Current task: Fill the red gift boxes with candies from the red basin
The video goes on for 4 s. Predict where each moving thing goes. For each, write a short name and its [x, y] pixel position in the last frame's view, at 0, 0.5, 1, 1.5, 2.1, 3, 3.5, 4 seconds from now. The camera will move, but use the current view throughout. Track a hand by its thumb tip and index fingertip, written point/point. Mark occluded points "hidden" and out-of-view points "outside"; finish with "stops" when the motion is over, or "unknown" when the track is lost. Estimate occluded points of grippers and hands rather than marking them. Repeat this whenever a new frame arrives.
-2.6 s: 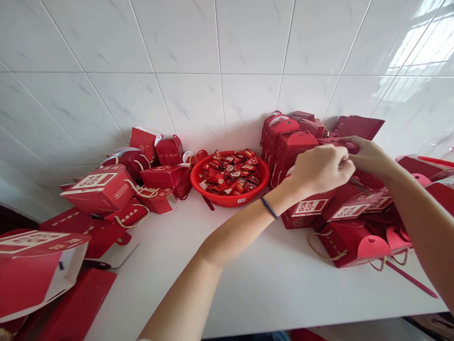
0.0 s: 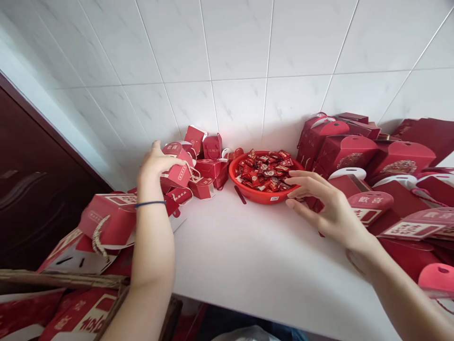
red gift box with rope handle and white interior: [178, 169] [256, 214] [254, 232] [253, 230] [255, 235] [255, 231] [256, 226] [261, 219]
left hand: [193, 160]/[174, 129] [247, 236]/[246, 192] [239, 211]/[247, 206] [236, 214]/[242, 211] [242, 227]/[238, 211] [244, 225]/[243, 210] [242, 231]/[239, 212] [240, 212]/[237, 197]
right hand: [289, 199]/[283, 186] [265, 203]/[258, 180] [263, 213]/[259, 215] [259, 218]/[259, 214] [275, 245]/[266, 209] [273, 241]/[262, 206] [272, 232]/[260, 200] [275, 156]/[276, 153]

